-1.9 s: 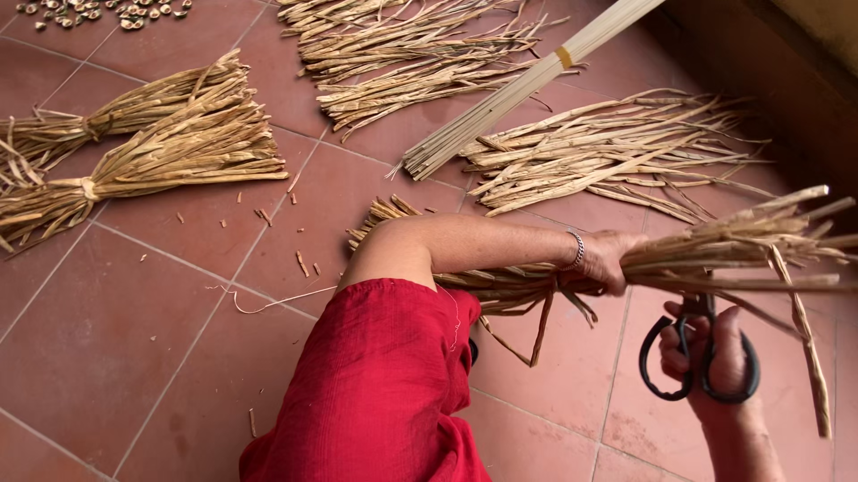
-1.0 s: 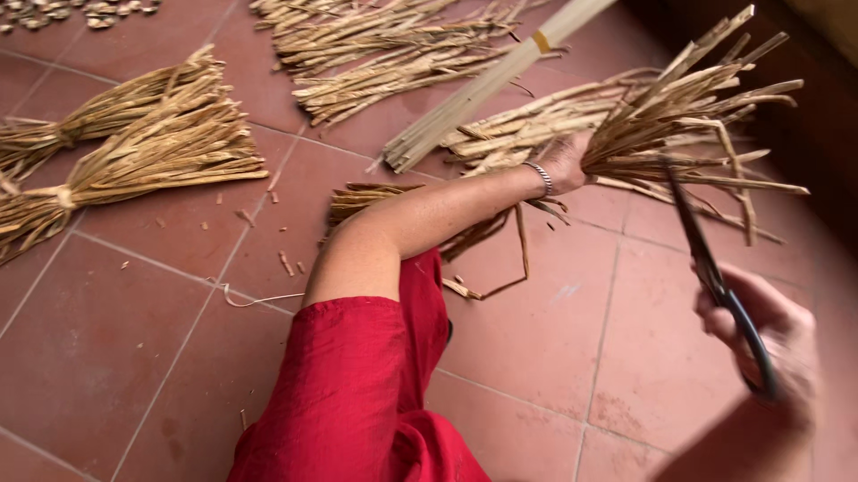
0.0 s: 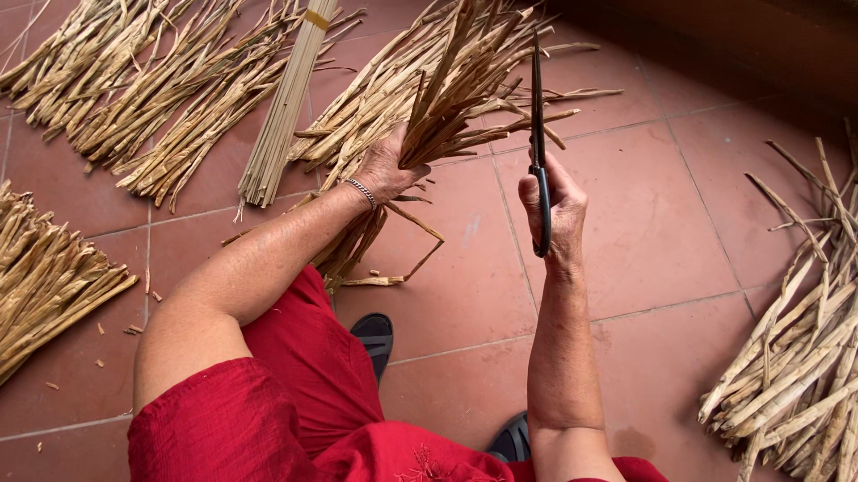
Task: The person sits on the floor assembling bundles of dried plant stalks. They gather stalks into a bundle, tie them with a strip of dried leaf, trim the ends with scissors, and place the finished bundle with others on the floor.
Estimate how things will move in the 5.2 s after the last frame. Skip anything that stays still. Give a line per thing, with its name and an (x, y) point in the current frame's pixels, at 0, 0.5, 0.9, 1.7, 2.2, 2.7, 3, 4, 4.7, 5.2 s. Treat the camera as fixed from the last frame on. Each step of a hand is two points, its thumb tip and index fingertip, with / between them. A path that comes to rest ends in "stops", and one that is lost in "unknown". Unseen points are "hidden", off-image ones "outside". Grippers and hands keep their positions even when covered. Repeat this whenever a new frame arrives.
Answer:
large black-handled scissors: (539, 158) (546, 161) (546, 173) (547, 181) (542, 189) (496, 184) (499, 185) (505, 191) (452, 226) (449, 231)
tied bundle of dried stalks: (395, 181) (404, 189) (396, 184) (393, 184) (365, 172) (372, 178) (369, 183) (376, 188) (371, 187) (368, 202)
left hand: (427, 170)/(420, 129) (439, 185)/(434, 142) (432, 178)/(424, 130) (428, 172)/(419, 118) (399, 133)/(389, 116) (406, 152)/(400, 129) (404, 152)/(397, 140) (391, 156)/(399, 152) (390, 148)/(388, 139) (397, 174)/(387, 140)
right hand: (523, 174)/(536, 145) (527, 176)/(539, 157) (529, 201)/(548, 165) (532, 192)/(536, 173) (556, 200)/(526, 171) (501, 196)/(481, 183) (495, 203)/(488, 180) (489, 211)/(496, 182) (446, 252)/(452, 215) (452, 244)/(441, 224)

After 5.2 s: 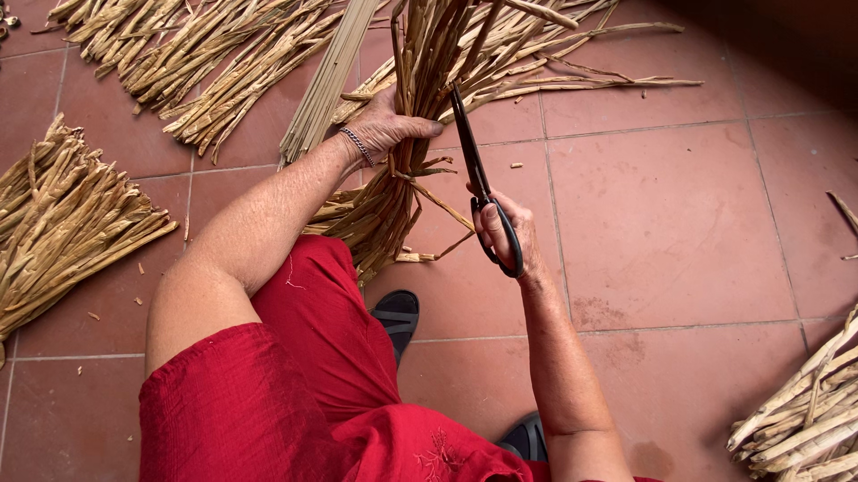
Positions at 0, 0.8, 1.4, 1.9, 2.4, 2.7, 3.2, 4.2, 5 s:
large black-handled scissors: (483, 191) (465, 198) (466, 191) (452, 205) (465, 204) (471, 203) (489, 181) (513, 165) (515, 167)
tied bundle of dried stalks: (405, 154) (400, 167) (401, 174) (394, 177) (394, 176) (392, 178) (399, 179) stops
left hand: (437, 128)/(431, 93) (419, 112)/(429, 126) (423, 113)/(431, 118) (413, 107)/(418, 114) (415, 113)/(420, 116) (420, 122)/(419, 121) (432, 139)/(434, 132) (434, 122)/(433, 120) (436, 125)/(441, 135)
right hand: (485, 203)/(475, 184) (454, 214)/(471, 183) (444, 212)/(475, 178) (432, 231)/(463, 191) (449, 221)/(461, 196) (454, 220)/(474, 180) (468, 201)/(492, 165) (483, 204)/(526, 158) (487, 194)/(526, 162)

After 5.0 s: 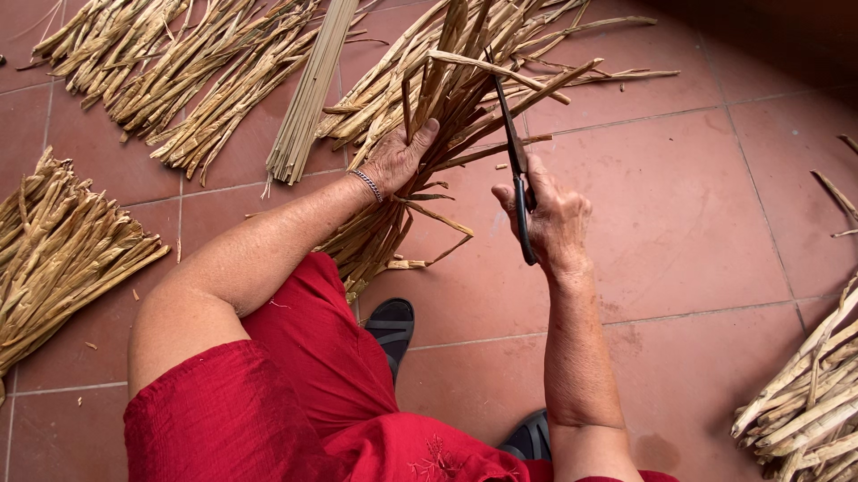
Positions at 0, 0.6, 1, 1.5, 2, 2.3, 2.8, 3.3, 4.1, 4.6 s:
large black-handled scissors: (517, 161) (614, 146) (586, 156) (593, 172) (560, 171) (618, 145) (584, 159) (462, 206) (429, 206) (412, 192)
tied bundle of dried stalks: (406, 177) (396, 182) (383, 178) (374, 181) (375, 183) (380, 167) (370, 165) (349, 163) (335, 158) (342, 159)
left hand: (437, 126)/(441, 136) (425, 131)/(435, 136) (414, 143)/(423, 141) (417, 165)/(413, 163) (419, 166)/(410, 165) (420, 116)/(420, 129) (402, 137)/(376, 80) (372, 108)/(363, 89) (344, 98)/(323, 82) (365, 110)/(341, 85)
right hand: (492, 189)/(527, 156) (614, 171)/(595, 135) (604, 175)/(568, 155) (594, 189)/(588, 157) (554, 189)/(552, 172) (624, 155)/(593, 151) (594, 150)/(566, 159) (462, 215)/(461, 201) (430, 222)/(434, 201) (415, 199)/(411, 206)

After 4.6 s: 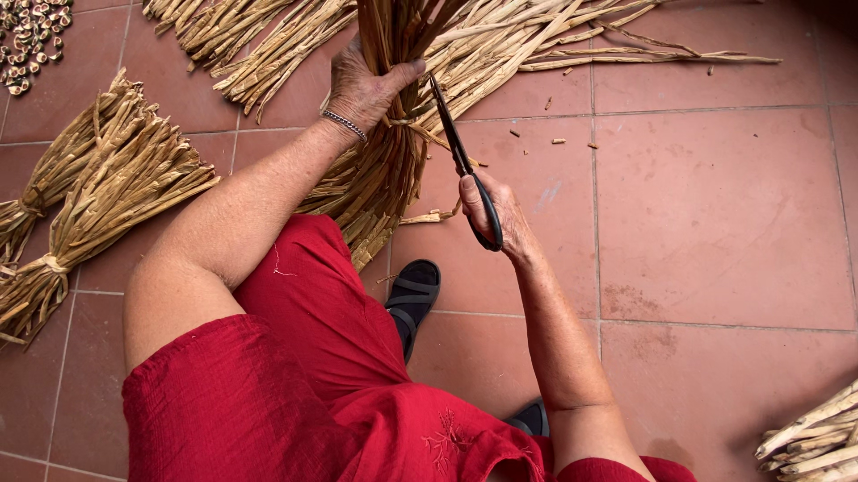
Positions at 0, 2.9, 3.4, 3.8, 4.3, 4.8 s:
large black-handled scissors: (463, 167) (510, 157) (430, 145) (384, 150) (362, 147) (430, 143)
tied bundle of dried stalks: (393, 120) hidden (85, 291) (116, 307) (117, 290) (149, 267)
right hand: (465, 177)/(459, 182) (524, 147)/(525, 161) (461, 148)/(471, 156) (427, 163)/(439, 169) (414, 169)/(422, 173) (467, 174)/(490, 159)

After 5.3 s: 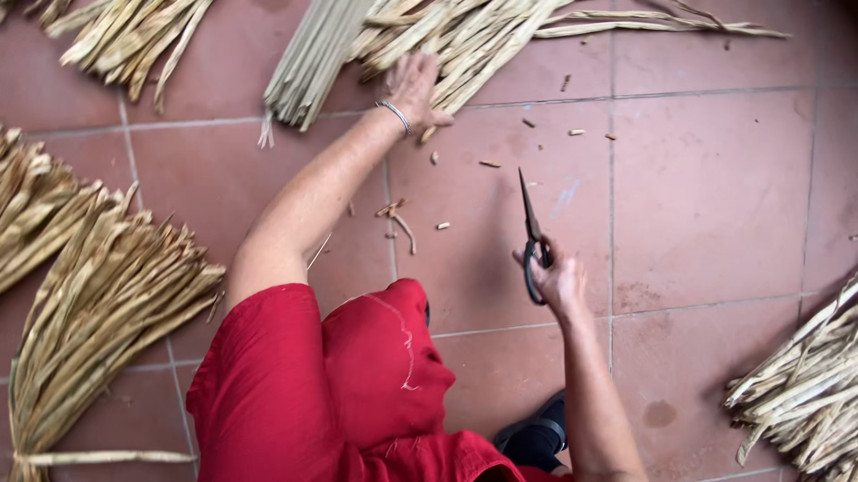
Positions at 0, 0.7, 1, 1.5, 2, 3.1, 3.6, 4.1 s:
large black-handled scissors: (534, 238) (530, 261) (506, 264) (526, 274) (542, 261) (557, 252) stops
loose bunch of dried stalks: (469, 33) (488, 43) (495, 43) (510, 32) (516, 137) (573, 112) (560, 61) (513, 84)
left hand: (452, 123)/(435, 53) (479, 101)/outside (469, 113)/(459, 19) (451, 95)/(460, 39) (432, 203)/(447, 138) (560, 173)/(562, 89) (605, 69)/(607, 7) (571, 80)/(560, 27)
right hand: (517, 252)/(541, 238) (514, 287)/(542, 262) (490, 294)/(520, 266) (506, 300)/(529, 280) (529, 265)/(541, 257) (576, 104)/(571, 84) outside (559, 27)/outside

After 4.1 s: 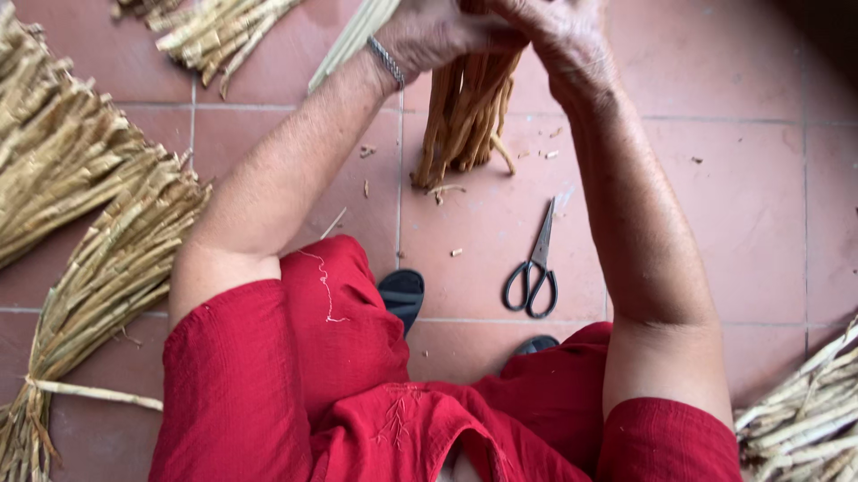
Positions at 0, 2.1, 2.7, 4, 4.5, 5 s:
loose bunch of dried stalks: (476, 60) (674, 57) outside outside outside outside
banded bundle of thin pale sticks: (359, 27) (359, 27) (359, 27) (753, 181) (788, 371) (786, 369)
left hand: (519, 50)/(515, 13) (543, 29)/outside (411, 45)/outside (618, 306)/(625, 285) outside/(667, 451) (725, 395)/(709, 363)
right hand: (506, 2)/outside outside outside outside (839, 403)/outside outside

